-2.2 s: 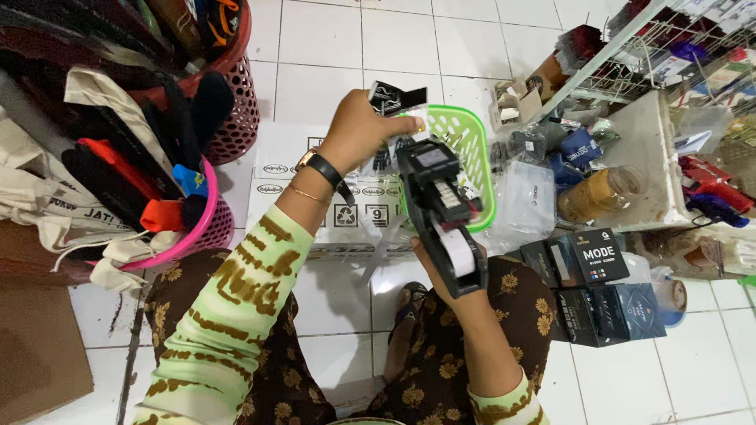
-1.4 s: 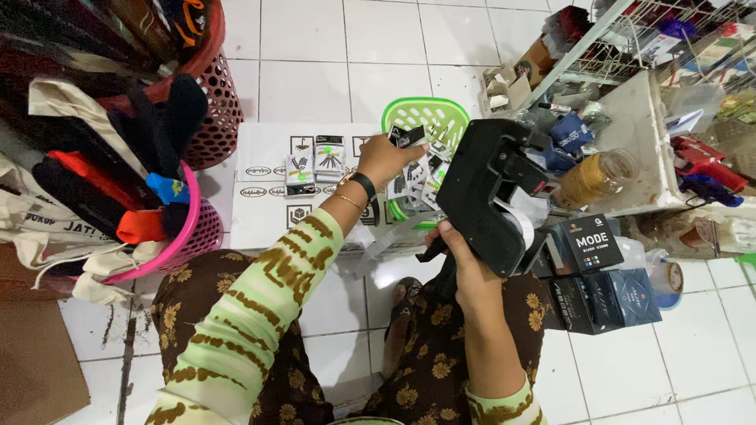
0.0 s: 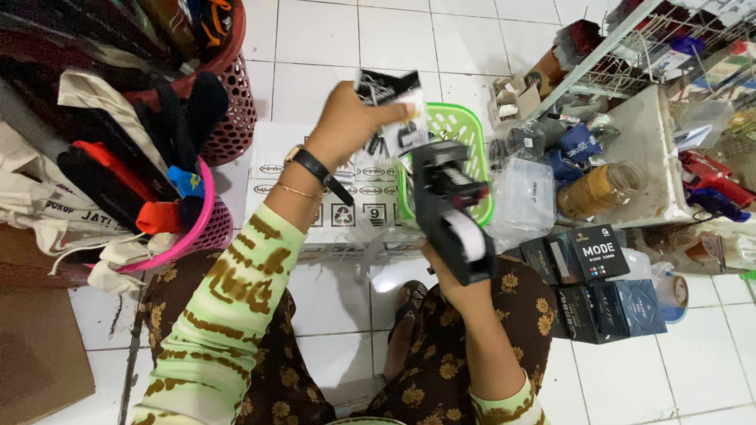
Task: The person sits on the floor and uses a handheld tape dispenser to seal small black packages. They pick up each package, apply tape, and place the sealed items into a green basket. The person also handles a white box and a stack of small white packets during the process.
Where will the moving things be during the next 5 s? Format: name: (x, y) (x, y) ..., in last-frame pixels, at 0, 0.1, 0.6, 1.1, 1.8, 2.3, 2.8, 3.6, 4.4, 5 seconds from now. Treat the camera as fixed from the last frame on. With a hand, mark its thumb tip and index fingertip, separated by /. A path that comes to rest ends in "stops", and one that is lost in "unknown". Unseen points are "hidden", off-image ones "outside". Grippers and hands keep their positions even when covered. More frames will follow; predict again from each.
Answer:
black handheld label gun: (449, 210) (483, 207) (502, 203) (478, 208) (441, 212) (495, 207) (485, 208) (481, 215) (490, 210) (453, 220)
small bunch of black-and-white hook packets: (392, 109) (385, 108) (416, 151) (372, 129) (402, 116) (411, 149) (378, 134) (414, 121) (382, 132) (403, 116)
left hand: (405, 109)/(390, 95) (405, 107)/(396, 99) (427, 155)/(399, 156) (400, 129)/(386, 120) (411, 126)/(391, 116) (424, 140)/(393, 150) (384, 118)/(390, 116) (427, 126)/(408, 116) (400, 128)/(400, 124) (412, 126)/(398, 113)
right hand: (419, 243)/(427, 229) (439, 236)/(459, 210) (449, 226)/(442, 239) (427, 234)/(434, 226) (408, 232)/(418, 234) (442, 226)/(436, 242) (437, 228)/(441, 224) (424, 227)/(438, 219) (435, 228)/(445, 223) (425, 239)/(435, 237)

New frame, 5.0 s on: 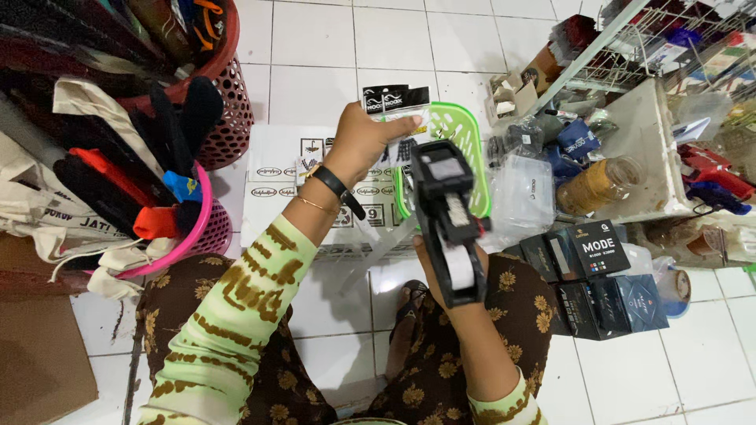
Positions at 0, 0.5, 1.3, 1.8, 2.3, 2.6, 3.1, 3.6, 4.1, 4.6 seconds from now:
black handheld label gun: (448, 218) (495, 210) (470, 223) (442, 211) (479, 210) (480, 209) (464, 223) (498, 212) (492, 211) (460, 216)
small bunch of black-and-white hook packets: (396, 116) (410, 132) (390, 107) (404, 114) (419, 157) (384, 128) (394, 120) (409, 126) (407, 144) (408, 128)
left hand: (404, 126)/(390, 113) (429, 137)/(405, 126) (388, 107)/(375, 98) (421, 123)/(398, 116) (439, 153)/(399, 153) (394, 123)/(396, 126) (416, 112)/(408, 105) (439, 117)/(420, 117) (433, 135)/(422, 135) (399, 97)/(433, 102)
right hand: (419, 238)/(430, 237) (439, 226)/(436, 230) (428, 248)/(431, 226) (414, 244)/(424, 226) (425, 230)/(437, 223) (429, 223)/(439, 217) (426, 239)/(444, 221) (437, 228)/(446, 229) (437, 223)/(441, 231) (424, 240)/(428, 219)

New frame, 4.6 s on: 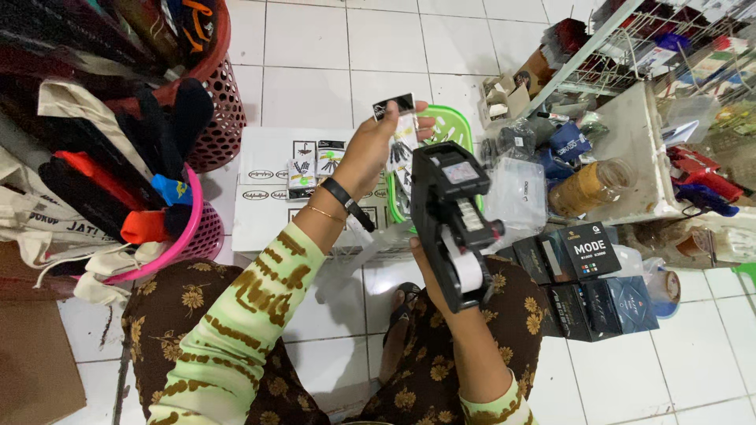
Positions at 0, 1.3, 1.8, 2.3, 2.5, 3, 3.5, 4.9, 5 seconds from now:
black handheld label gun: (452, 220) (480, 209) (429, 211) (344, 213) (341, 198) (349, 169) (353, 172) (333, 163) (333, 163)
small bunch of black-and-white hook packets: (399, 132) (425, 161) hidden hidden hidden hidden hidden hidden hidden
thick stack of black-and-white hook packets: (301, 177) (301, 177) (297, 177) (295, 177) (293, 177) (281, 121) (284, 147) (316, 215) (314, 209)
left hand: (390, 101)/(424, 106) (412, 153)/(417, 121) (340, 124)/(326, 94) (305, 188)/(271, 173) (309, 193)/(291, 190) (300, 135)/(284, 132) (303, 160)/(292, 150) (289, 206)/(344, 179) (304, 194)/(335, 171)
right hand: (416, 243)/(420, 223) (427, 231)/(432, 227) (399, 252)/(401, 239) (340, 256)/(364, 246) (333, 237)/(358, 234) (348, 203)/(368, 197) (343, 227)/(366, 200) (339, 227)/(343, 192) (344, 227)/(356, 201)

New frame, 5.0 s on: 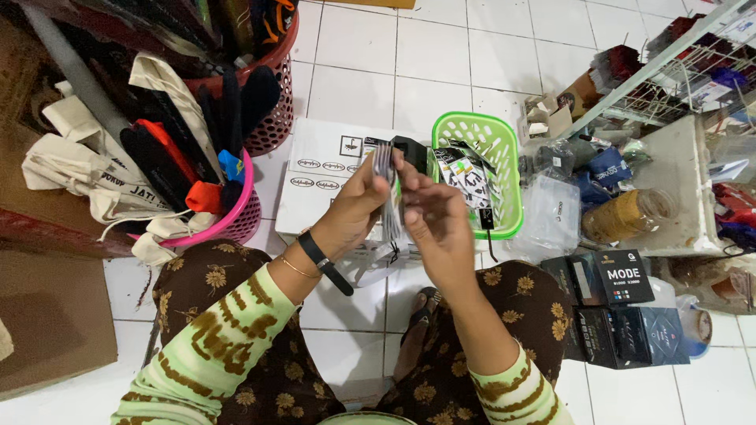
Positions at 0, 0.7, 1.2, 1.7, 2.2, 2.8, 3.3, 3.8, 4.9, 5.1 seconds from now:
thick stack of black-and-white hook packets: (387, 192) (394, 188) (393, 202) (393, 194) (392, 202) (389, 200) (389, 200) (390, 197) (370, 184) (388, 195)
left hand: (381, 177)/(403, 162) (411, 183)/(408, 167) (399, 183)/(398, 177) (418, 178)/(419, 175) (415, 189)/(416, 190) (421, 180)/(416, 185) (425, 183)/(418, 185) (411, 183)/(407, 186) (398, 155)/(398, 164) (414, 172)/(412, 178)
right hand: (409, 213)/(421, 192) (404, 212)/(424, 181) (402, 215)/(417, 202) (403, 208)/(417, 188) (409, 203)/(411, 210) (415, 203)/(413, 200) (407, 204)/(413, 204) (416, 198)/(419, 193) (400, 215)/(398, 210) (406, 204)/(412, 189)

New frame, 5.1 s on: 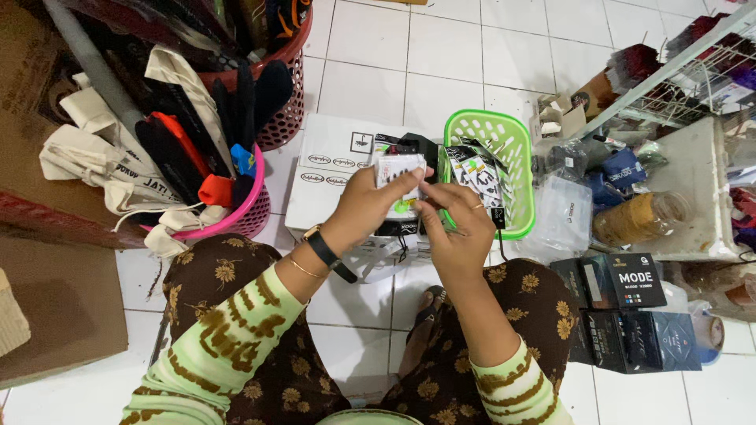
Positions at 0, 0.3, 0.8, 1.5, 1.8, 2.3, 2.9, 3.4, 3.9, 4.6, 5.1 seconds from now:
thick stack of black-and-white hook packets: (400, 192) (400, 195) (401, 197) (400, 196) (405, 201) (402, 193) (392, 191) (407, 189) (403, 192) (388, 187) (356, 167)
left hand: (427, 169)/(424, 175) (432, 176)/(424, 187) (431, 176)/(419, 192) (428, 179)/(417, 194) (421, 191)/(408, 206) (419, 177)/(414, 193) (405, 160)/(417, 169) (414, 175)/(404, 143) (409, 177)/(411, 146) (398, 167)/(413, 138) (361, 141)/(387, 130)
right hand: (418, 201)/(424, 186) (422, 197)/(423, 196) (427, 199)/(426, 209) (388, 229)/(416, 201) (387, 225)/(421, 213) (394, 215)/(424, 241) (436, 194)/(452, 200) (419, 200)/(443, 209) (420, 199)/(444, 203) (459, 184)/(484, 193) (392, 208)/(399, 206)

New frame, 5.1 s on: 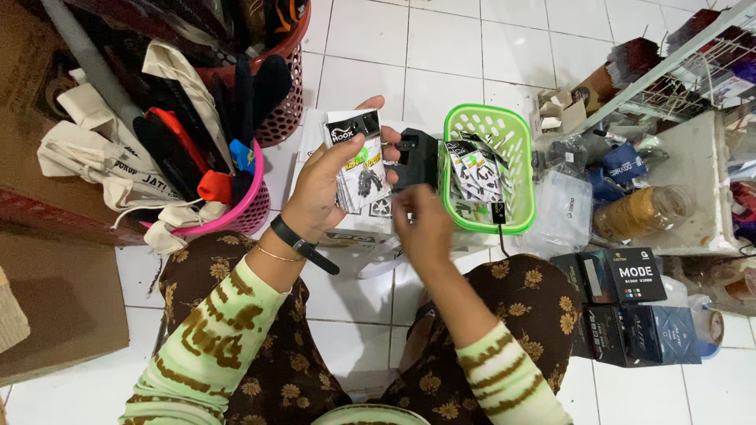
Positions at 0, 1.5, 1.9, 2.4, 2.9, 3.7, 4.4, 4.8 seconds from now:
thick stack of black-and-white hook packets: (358, 159) (359, 158) (367, 160) (387, 175) (395, 178) stops
left hand: (362, 133)/(389, 122) (360, 128)/(393, 125) (363, 129)/(384, 112) (402, 175)/(403, 128) (403, 183)/(400, 124) (409, 188)/(405, 122) stops
right hand: (394, 202)/(401, 200) (357, 252)/(358, 243) (419, 174)/(420, 154) (386, 203)/(406, 165) (399, 202)/(411, 168) (403, 204)/(418, 174) stops

